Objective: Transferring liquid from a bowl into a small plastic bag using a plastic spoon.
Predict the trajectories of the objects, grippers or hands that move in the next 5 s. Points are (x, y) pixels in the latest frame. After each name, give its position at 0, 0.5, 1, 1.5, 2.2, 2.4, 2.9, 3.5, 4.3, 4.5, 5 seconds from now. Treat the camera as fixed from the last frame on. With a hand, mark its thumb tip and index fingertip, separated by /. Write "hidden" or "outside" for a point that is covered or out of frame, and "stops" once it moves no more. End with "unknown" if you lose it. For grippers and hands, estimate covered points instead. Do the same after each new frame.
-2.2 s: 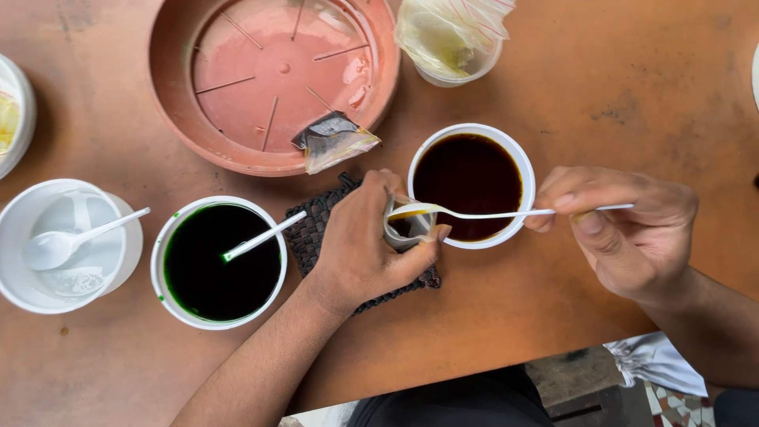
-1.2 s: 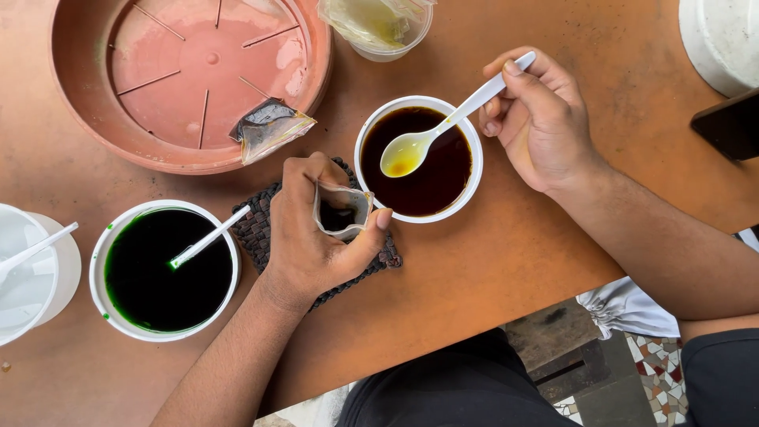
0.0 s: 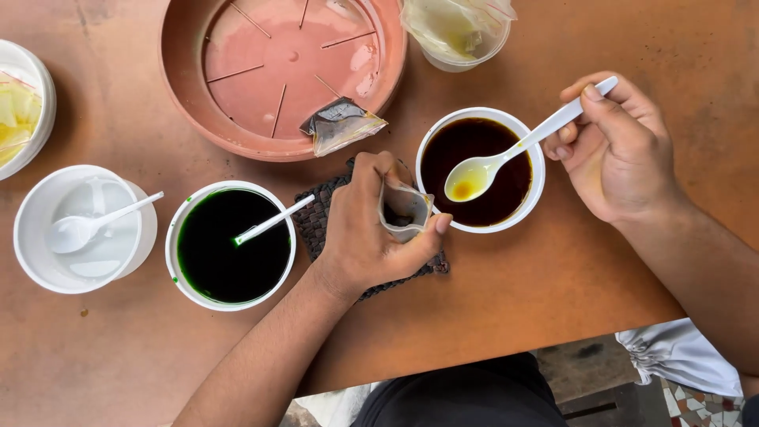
white plastic spoon with amber stain: (528, 141) (523, 140) (526, 142) (547, 151) (512, 208) (521, 204) (536, 125) (528, 137) (534, 149) (540, 150) (543, 148)
small clear zip bag with dark liquid: (404, 210) (404, 209) (410, 207) (417, 211) (414, 214) (413, 215) (385, 203) (393, 200) (397, 203) (404, 207) (417, 208)
left hand: (446, 217)/(394, 187) (448, 216)/(394, 188) (452, 219)/(397, 188) (456, 223)/(404, 187) (453, 220)/(404, 191) (452, 219)/(403, 190) (431, 202)/(375, 180) (437, 201)/(382, 179) (442, 205)/(384, 181) (448, 216)/(391, 182) (458, 223)/(403, 183)
right hand: (584, 91)/(570, 99) (577, 93)/(563, 102) (579, 95)/(565, 104) (619, 102)/(598, 103) (577, 209)/(569, 197) (590, 210)/(573, 196) (596, 94)/(586, 98) (576, 95)/(562, 105) (576, 98)/(560, 113) (586, 97)/(571, 106) (606, 107)/(594, 110)

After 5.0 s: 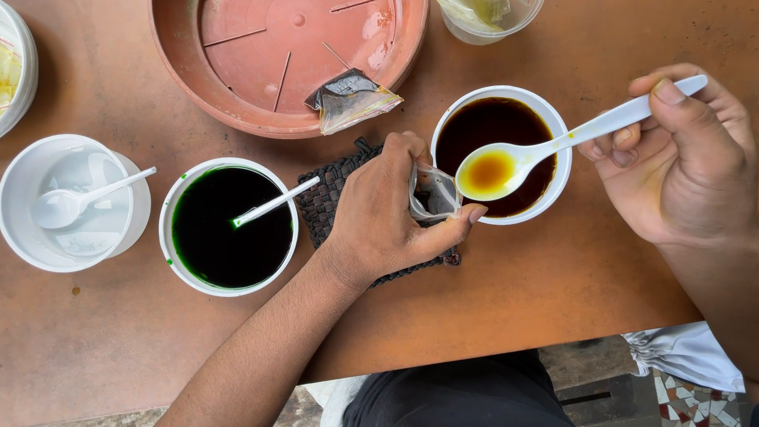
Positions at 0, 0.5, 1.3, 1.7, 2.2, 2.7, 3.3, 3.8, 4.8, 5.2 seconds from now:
white plastic spoon with amber stain: (576, 135) (560, 172) (586, 104) (557, 115) (552, 131) (560, 143) (570, 141) (589, 129) (551, 168) (549, 184)
small clear zip bag with dark liquid: (433, 196) (433, 201) (412, 186) (413, 187) (414, 187) (416, 187) (415, 187) (422, 189) (429, 202) (428, 201)
left hand: (478, 214)/(419, 168) (477, 211)/(417, 168) (465, 195)/(401, 160) (465, 196)/(401, 161) (465, 196)/(403, 162) (465, 197)/(403, 163) (465, 200)/(403, 162) (470, 205)/(409, 163) stops
right hand: (656, 91)/(642, 94) (639, 174)/(627, 148) (660, 80)/(653, 77) (621, 85)/(613, 84) (610, 96)/(603, 92) (612, 103)/(599, 103) (629, 96)/(618, 97) (672, 84)/(650, 88) (660, 171)/(614, 144) (654, 193)/(610, 169)

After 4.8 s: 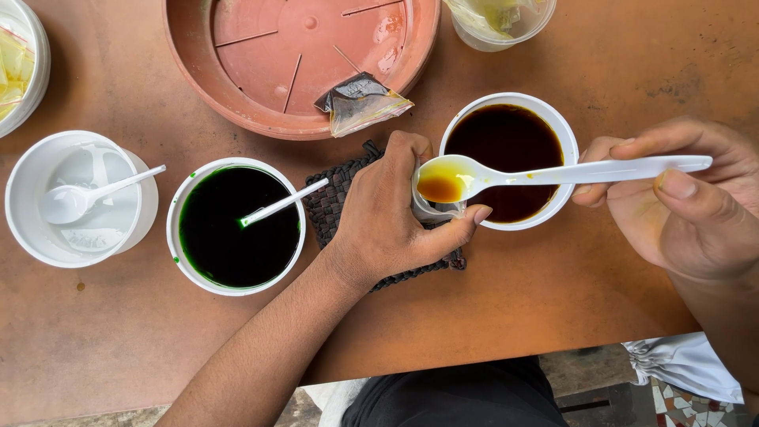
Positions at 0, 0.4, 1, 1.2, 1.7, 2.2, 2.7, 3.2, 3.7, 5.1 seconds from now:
white plastic spoon with amber stain: (560, 176) (558, 191) (564, 185) (591, 134) (566, 121) (561, 131) (568, 145) (578, 150) (589, 142) (565, 203)
small clear zip bag with dark liquid: (436, 206) (435, 205) (434, 206) (434, 192) (432, 192) (431, 193) (431, 191) (431, 191) (433, 193) (440, 200)
right hand: (669, 181)/(624, 152) (663, 202)/(620, 178) (669, 185)/(639, 166) (682, 110)/(662, 107) (642, 91)/(624, 94) (631, 93)/(613, 97) (626, 93)/(603, 105) (635, 92)/(621, 110) (663, 83)/(640, 96) (661, 220)/(626, 201)

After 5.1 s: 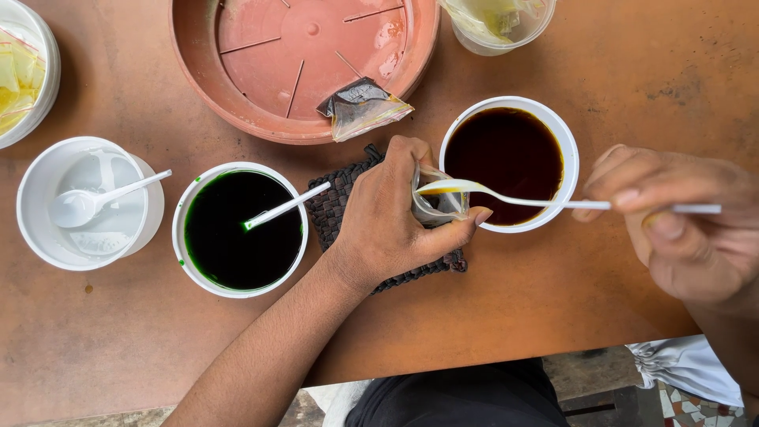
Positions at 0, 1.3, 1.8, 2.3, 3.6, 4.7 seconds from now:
white plastic spoon with amber stain: (565, 204) (563, 133) (565, 149) (570, 154) (571, 155) (629, 150)
right hand: (659, 220)/(624, 202) (630, 94)/(609, 99) (625, 97)/(606, 108) (625, 100)/(606, 114) (647, 116)/(623, 120) (706, 144)/(691, 127)

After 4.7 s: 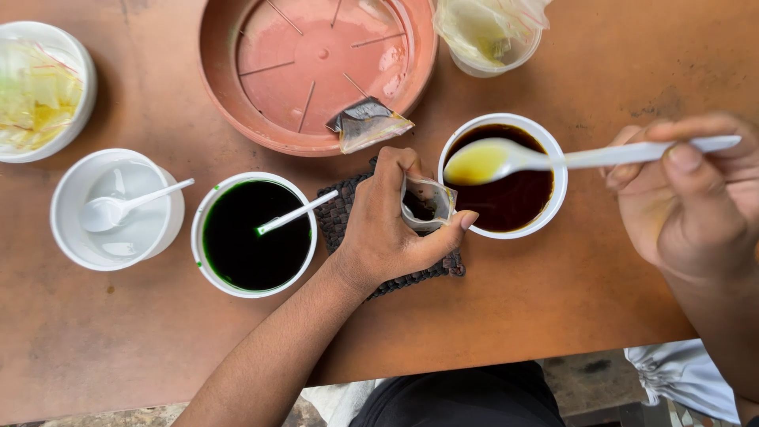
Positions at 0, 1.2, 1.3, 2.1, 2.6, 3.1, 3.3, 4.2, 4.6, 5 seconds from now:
white plastic spoon with amber stain: (586, 159) (514, 270) stops
small clear zip bag with dark liquid: (426, 204) hidden hidden hidden hidden outside outside (5, 264) (14, 260) (8, 264)
clean white plastic spoon: (135, 203) (135, 203) (135, 203) (135, 203) (135, 203) (135, 203) (117, 209) (118, 185) (83, 188) outside
right hand: (674, 158)/(659, 143) (631, 100)/(635, 65) (636, 96)/(644, 58) outside/(1, 8) (122, 127)/(144, 73) (141, 206)/(154, 176) (154, 208)/(164, 183) (169, 169)/(175, 172) (139, 169)/(152, 174) (42, 193)/(66, 188)

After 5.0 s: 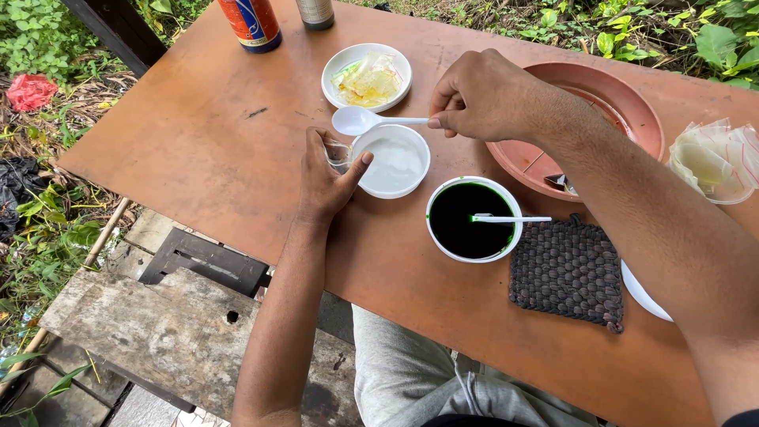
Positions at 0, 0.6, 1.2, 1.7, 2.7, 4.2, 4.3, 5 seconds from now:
small clear zip bag with dark liquid: (337, 157) (334, 154) (334, 157) (328, 154) (727, 55) (674, 123) (669, 125) (582, 152)
clean white plastic spoon: (389, 120) (373, 130) (370, 139) (411, 146) (479, 135) stops
left hand: (368, 153)/(333, 146) (366, 151)/(330, 140) (365, 151)/(329, 142) (358, 144)/(321, 139) outside/(702, 41) (694, 85)/(677, 91) (675, 95)/(663, 102) (563, 123)/(559, 136)
right hand: (431, 127)/(438, 130) (415, 132)/(424, 138) (408, 144)/(431, 141) (446, 146)/(459, 144) (740, 90)/(745, 96) (694, 94)/(693, 100) (680, 97)/(681, 103) (620, 138)/(612, 104)

